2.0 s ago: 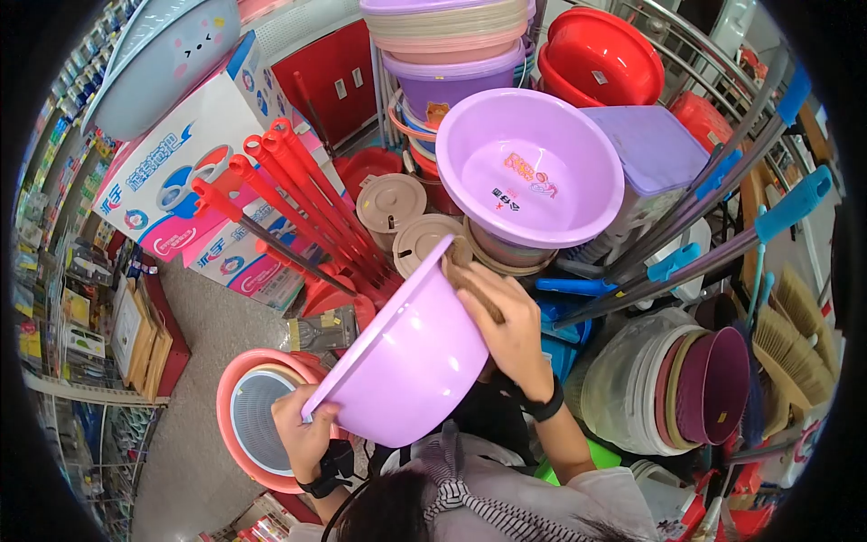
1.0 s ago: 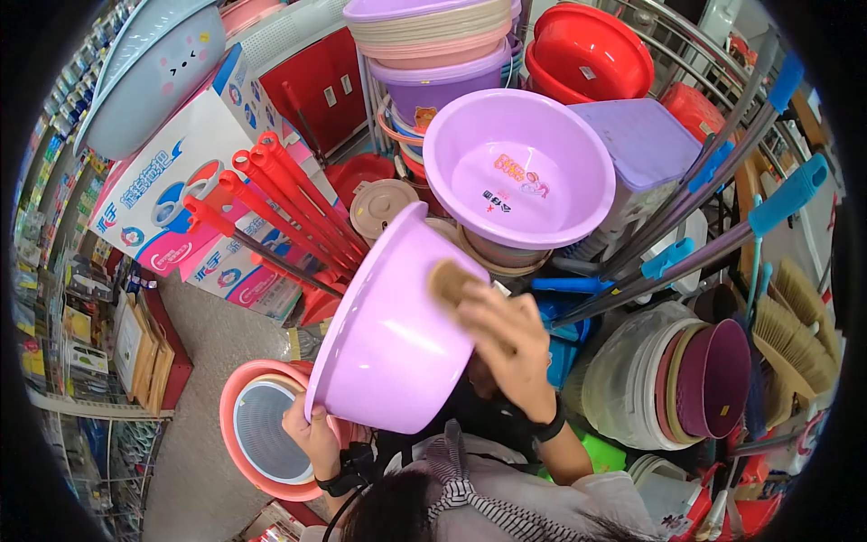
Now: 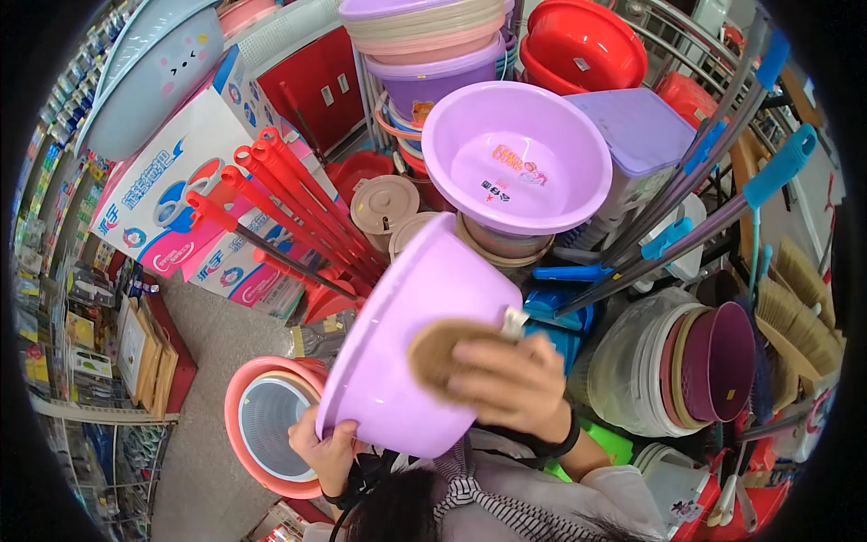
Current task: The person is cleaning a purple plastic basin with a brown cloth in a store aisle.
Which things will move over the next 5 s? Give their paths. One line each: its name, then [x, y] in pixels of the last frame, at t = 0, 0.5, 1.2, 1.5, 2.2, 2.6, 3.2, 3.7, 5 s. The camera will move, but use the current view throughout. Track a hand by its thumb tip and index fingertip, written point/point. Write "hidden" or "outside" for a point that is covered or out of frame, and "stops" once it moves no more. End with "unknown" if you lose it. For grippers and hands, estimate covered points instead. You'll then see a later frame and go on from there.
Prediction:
purple plastic basin: [417, 339] [411, 355] [393, 348] [381, 349] [398, 358] [400, 343] [421, 385] [409, 349] [378, 341]
brown cleaning cloth: [454, 358] [439, 340] [490, 290] [481, 289] [471, 282] [486, 273] [525, 308] [426, 365] [490, 291]
left hand: [348, 418]/[332, 404] [363, 424]/[339, 415] [268, 401]/[280, 382] [272, 397]/[284, 381] [282, 399]/[287, 385] [280, 380]/[309, 388] [282, 427]/[291, 435] [348, 399]/[341, 401] [261, 394]/[290, 381]
right hand: [467, 393]/[451, 377] [456, 368]/[437, 343] [489, 307]/[484, 283] [476, 305]/[471, 281] [488, 323]/[479, 289] [490, 292]/[482, 273] [513, 334]/[510, 286] [434, 399]/[409, 367] [493, 299]/[487, 277]

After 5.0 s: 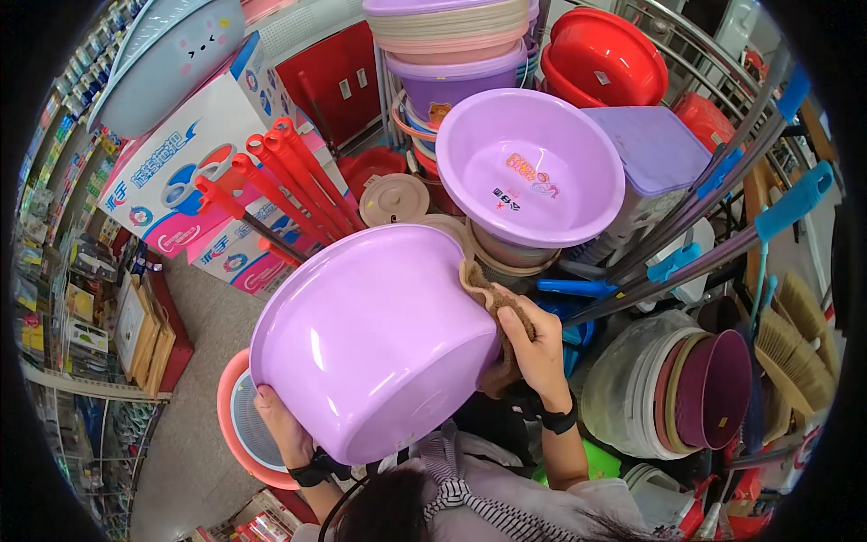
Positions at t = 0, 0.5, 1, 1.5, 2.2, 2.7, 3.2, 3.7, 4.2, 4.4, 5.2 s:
purple plastic basin: [377, 341] [392, 348] [405, 351] [408, 350] [415, 350] [410, 356] [409, 354] stops
brown cleaning cloth: [493, 301] [478, 287] [496, 293] [451, 307] [395, 376] [472, 299] [472, 297] [482, 297] [496, 297] [500, 303] [480, 293]
left hand: [255, 384]/[285, 374] [280, 368]/[307, 363] [297, 358]/[325, 363] [306, 356]/[331, 361] [309, 358]/[333, 361] [308, 362]/[332, 365] [307, 360]/[331, 362] [308, 360]/[333, 366] [307, 359]/[332, 361] stops
right hand: [495, 310]/[491, 287] [482, 296]/[474, 283] [499, 314]/[496, 292] [457, 350]/[446, 309] [420, 404]/[377, 385] [487, 335]/[473, 295] [479, 337]/[472, 296] [490, 330]/[485, 293] [503, 325]/[500, 294] [506, 329]/[504, 300] [491, 323]/[481, 288]

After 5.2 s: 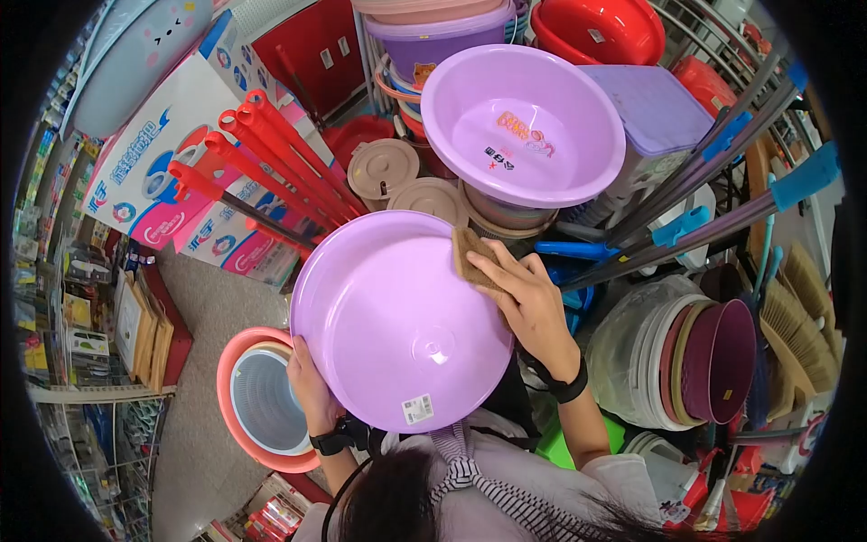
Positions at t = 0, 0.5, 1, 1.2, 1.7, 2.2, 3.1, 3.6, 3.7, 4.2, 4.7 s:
purple plastic basin: [402, 321] [402, 321] [400, 320] [399, 316] [400, 316] [408, 310] [408, 305] [411, 299] [412, 301] [413, 295] [412, 290]
brown cleaning cloth: [474, 260] [484, 264] [512, 323] [513, 333] [515, 306] [478, 260] [384, 310] [395, 356] [396, 334] [418, 349] [451, 359]
left hand: [295, 339]/[322, 338] [295, 335]/[321, 333] [295, 336]/[321, 335] [291, 335]/[317, 331] [292, 336]/[319, 333] [297, 333]/[326, 337] [297, 323]/[321, 318] [307, 317]/[325, 307] [316, 327]/[327, 307] [326, 337]/[337, 309] [319, 333]/[328, 308]
right hand: [488, 292]/[475, 255] [496, 296]/[490, 262] [521, 344]/[516, 317] [511, 360]/[510, 333] [511, 333]/[511, 311] [495, 302]/[489, 262] [408, 347]/[360, 315] [419, 395]/[369, 388] [423, 376]/[372, 365] [449, 372]/[398, 363] [476, 386]/[435, 384]

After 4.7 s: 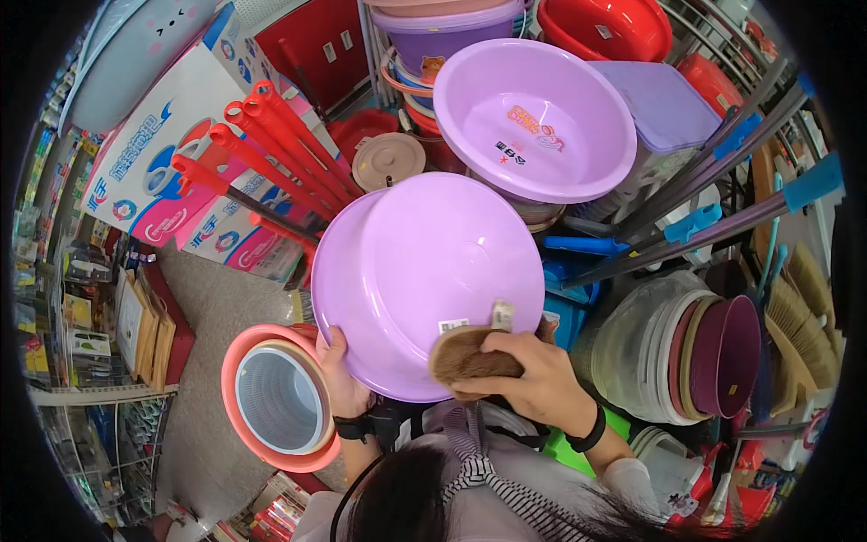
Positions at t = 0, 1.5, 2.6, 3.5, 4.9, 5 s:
purple plastic basin: [428, 286] [409, 300] [414, 297] [421, 298] [415, 296] [423, 291]
brown cleaning cloth: [471, 356] [525, 285] [536, 292] [535, 260] [526, 291] [532, 268]
left hand: [333, 330]/[341, 304] [309, 346]/[315, 322] [304, 342]/[312, 319] [313, 341]/[322, 317] [310, 337]/[318, 313] [322, 333]/[330, 311]
right hand: [496, 383]/[456, 382] [536, 306]/[527, 289] [544, 304]/[537, 289] [546, 277]/[535, 265] [533, 319]/[516, 305] [536, 301]/[520, 280]

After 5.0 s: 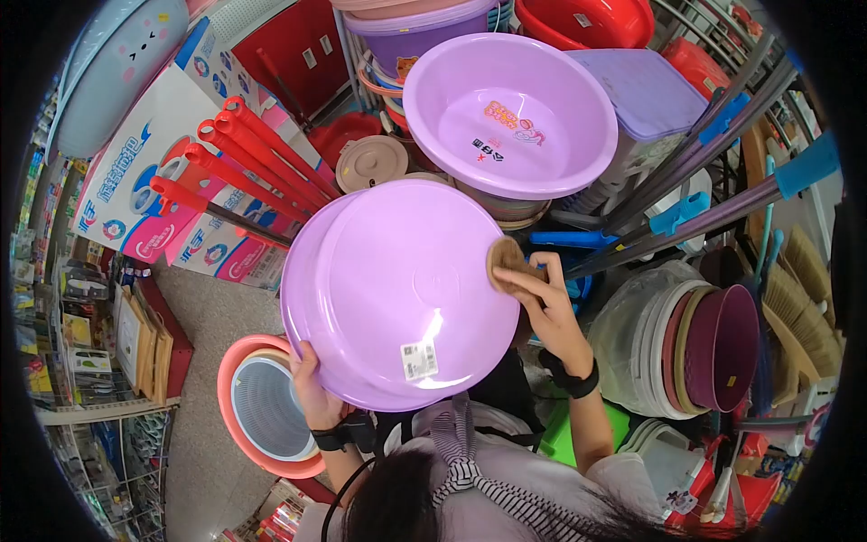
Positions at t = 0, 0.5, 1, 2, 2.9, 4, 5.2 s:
purple plastic basin: [401, 295] [406, 297] [403, 307] [400, 315] [395, 314] [408, 307] [407, 307]
brown cleaning cloth: [508, 267] [495, 334] [482, 246] [492, 334] [451, 250] [437, 282] [432, 325]
left hand: [303, 343]/[310, 320] [305, 337]/[312, 316] [305, 358]/[309, 332] [301, 354]/[306, 333] [300, 374]/[305, 347] [318, 375]/[318, 340] [314, 367]/[316, 337]
right hand: [514, 300]/[496, 280] [514, 357]/[490, 347] [499, 281]/[478, 248] [520, 361]/[492, 345] [484, 283]/[447, 251] [485, 314]/[441, 277] [484, 342]/[429, 339]

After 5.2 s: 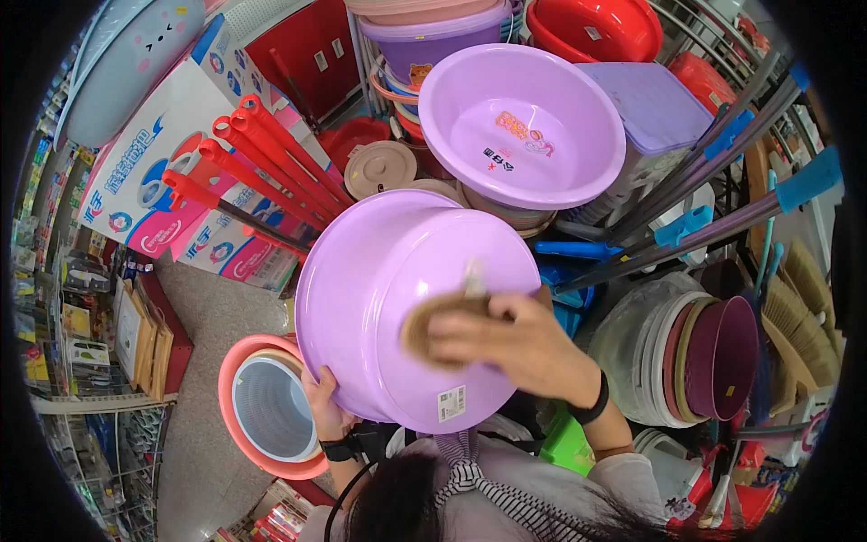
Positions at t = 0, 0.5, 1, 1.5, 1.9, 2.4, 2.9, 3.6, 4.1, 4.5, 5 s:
purple plastic basin: [416, 312] [409, 315] [402, 321] [397, 323] [391, 326] [395, 324] [393, 324] [392, 324] [391, 323] [391, 323] [396, 317]
brown cleaning cloth: [444, 329] [468, 317] [472, 324] [482, 308] [460, 337] [493, 307] [479, 313] [480, 295] [479, 299] [475, 291] [441, 329]
left hand: [322, 368]/[324, 338] [313, 370]/[317, 341] [300, 377]/[305, 349] [301, 378]/[306, 351] [292, 382]/[296, 354] [297, 381]/[298, 350] [296, 382]/[300, 352] [297, 379]/[299, 350] [295, 379]/[298, 351] [293, 377]/[299, 351] [296, 372]/[303, 345]
right hand: [494, 347]/[442, 343] [503, 351]/[467, 331] [503, 355]/[467, 337] [507, 344]/[476, 319] [490, 370]/[452, 351] [503, 338]/[491, 317] [480, 351]/[468, 323] [490, 333]/[478, 313] [469, 345]/[460, 330] [474, 330]/[466, 297] [466, 363]/[438, 327]

